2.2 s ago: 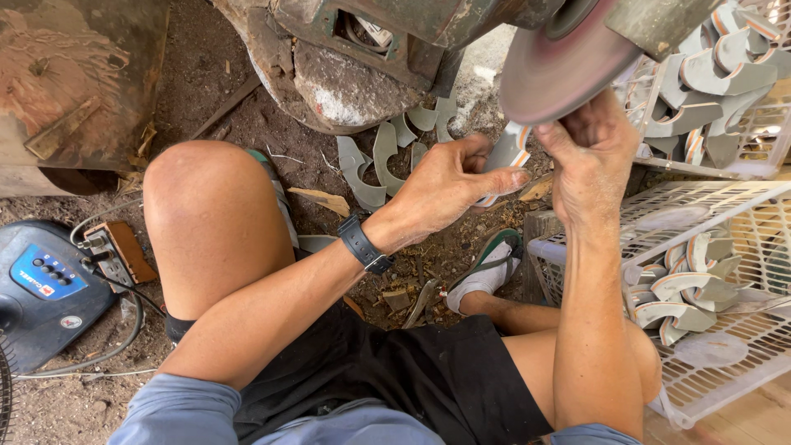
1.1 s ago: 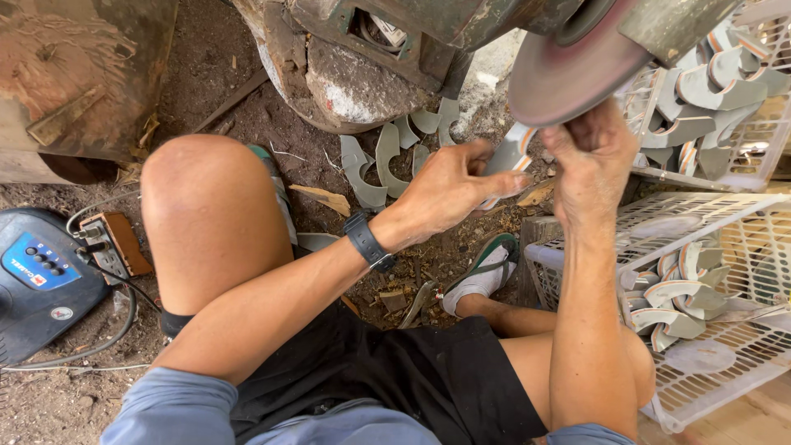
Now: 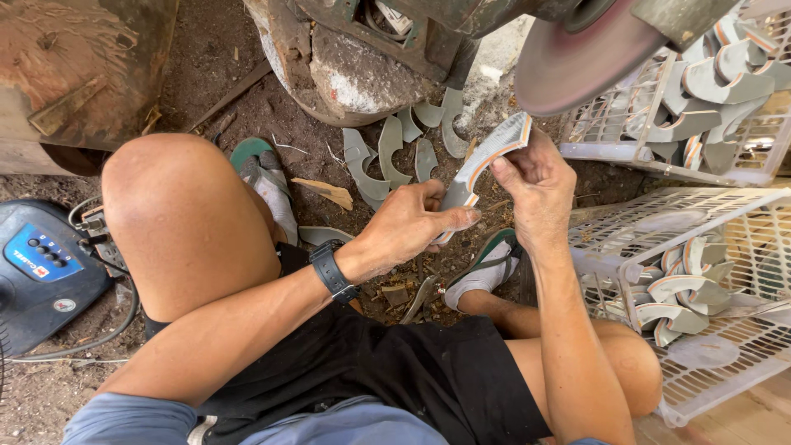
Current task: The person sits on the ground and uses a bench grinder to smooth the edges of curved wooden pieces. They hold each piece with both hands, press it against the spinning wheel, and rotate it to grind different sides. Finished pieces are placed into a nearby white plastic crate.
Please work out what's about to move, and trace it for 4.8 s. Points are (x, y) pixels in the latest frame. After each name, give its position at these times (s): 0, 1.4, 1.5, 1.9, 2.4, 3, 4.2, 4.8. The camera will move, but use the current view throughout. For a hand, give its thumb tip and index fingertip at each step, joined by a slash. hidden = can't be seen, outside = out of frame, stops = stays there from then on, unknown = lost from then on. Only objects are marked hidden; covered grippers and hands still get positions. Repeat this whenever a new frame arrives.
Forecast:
curved grey wooden piece: (486, 153) (488, 156) (501, 151) (502, 147) (485, 162) (713, 124) (741, 87) (741, 87)
curved grey wooden piece: (428, 114) (428, 114) (428, 114) (428, 114) (428, 114) (428, 114) (471, 189) (525, 199)
left hand: (476, 215)/(461, 211) (470, 226)/(448, 207) (487, 216)/(466, 186) (490, 210)/(475, 194) (448, 219)/(427, 182) (446, 188)/(435, 147) (453, 208)/(450, 172) (478, 228)/(485, 176)
right hand: (492, 160)/(513, 120) (496, 168)/(523, 127) (514, 160)/(544, 118) (520, 145)/(549, 106) (498, 191)/(524, 146) (730, 164)/(705, 161) (490, 188)/(492, 187) (580, 159)/(555, 157)

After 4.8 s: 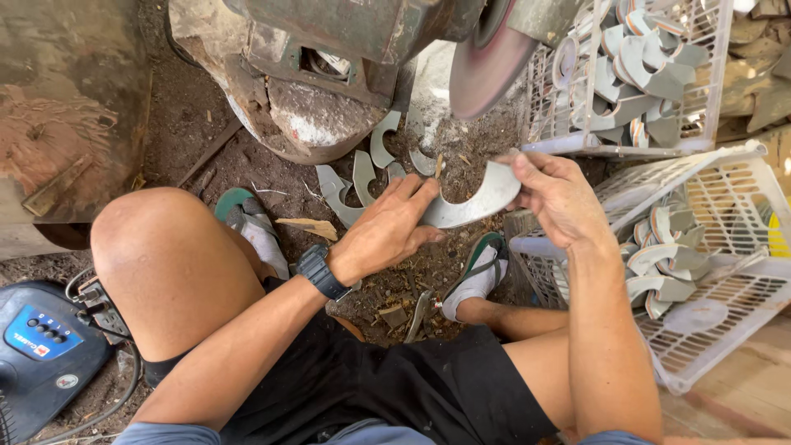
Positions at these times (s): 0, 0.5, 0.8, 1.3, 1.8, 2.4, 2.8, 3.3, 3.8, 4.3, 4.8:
curved grey wooden piece: (476, 205) (477, 150) (469, 140) (466, 136) (469, 139) (459, 184) (458, 161) (463, 162) (461, 139) (456, 169) (467, 183)
left hand: (438, 238)/(435, 190) (472, 189)/(449, 153) (481, 165)/(457, 142) (480, 155)/(458, 140) (481, 158)/(460, 143) (450, 241)/(436, 209) (458, 201)/(441, 171) (468, 199)/(446, 167) (472, 155)/(455, 140) (445, 224)/(430, 191) (437, 226)/(425, 183)
right hand: (516, 161)/(497, 163) (504, 123)/(509, 82) (504, 113)/(503, 75) (500, 108)/(499, 78) (497, 111)/(500, 78) (469, 195)/(481, 142) (479, 151)/(491, 102) (482, 157)/(489, 111) (494, 111)/(499, 81) (459, 177)/(476, 124) (482, 182)/(494, 144)

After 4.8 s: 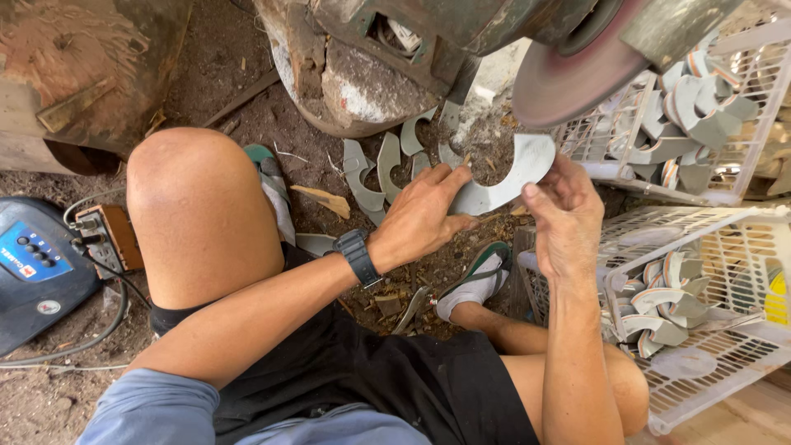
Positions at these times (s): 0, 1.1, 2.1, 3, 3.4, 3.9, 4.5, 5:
curved grey wooden piece: (512, 185) (550, 135) (503, 148) (503, 150) (515, 143) (497, 145) (483, 145) (493, 150)
left hand: (471, 224)/(466, 177) (535, 181)/(518, 154) (483, 211)/(472, 207) (501, 195)/(485, 192) (505, 198)/(487, 180) (480, 207)/(464, 207) (480, 196)/(467, 198) (497, 197)/(482, 191)
right hand: (528, 188)/(547, 149) (556, 129)/(600, 82) (486, 173)/(503, 142) (513, 147)/(540, 103) (526, 145)/(543, 107) (496, 156)/(512, 119) (496, 148)/(513, 113) (516, 146)/(540, 110)

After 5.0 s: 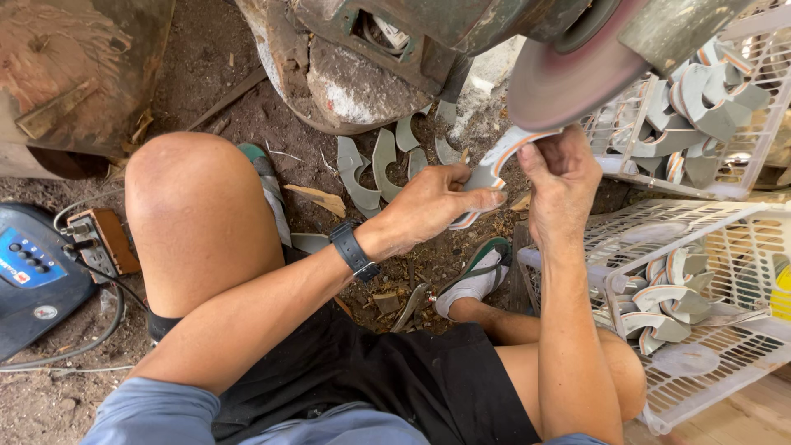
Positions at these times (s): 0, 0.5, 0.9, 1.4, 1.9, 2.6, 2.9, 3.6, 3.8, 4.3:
curved grey wooden piece: (498, 155) (499, 152) (503, 152) (497, 170) (554, 164) (515, 143) (507, 165) (733, 85) (754, 108) hidden
left hand: (500, 200)/(485, 193) (481, 215)/(461, 196) (496, 206)/(482, 193) (449, 221)/(438, 176) (499, 222)/(478, 187) (490, 199)/(476, 192) (475, 225)/(463, 209) (448, 207)/(437, 181) (444, 177)/(442, 159) (455, 164)/(450, 144)
right hand: (520, 148)/(544, 111) (504, 165)/(530, 125) (523, 149)/(551, 107) (501, 202)/(528, 155) (532, 181)/(568, 129) (507, 149)/(530, 106) (491, 180)/(516, 133) (616, 175)/(625, 164) (477, 199)/(477, 187) (373, 205)/(381, 187)

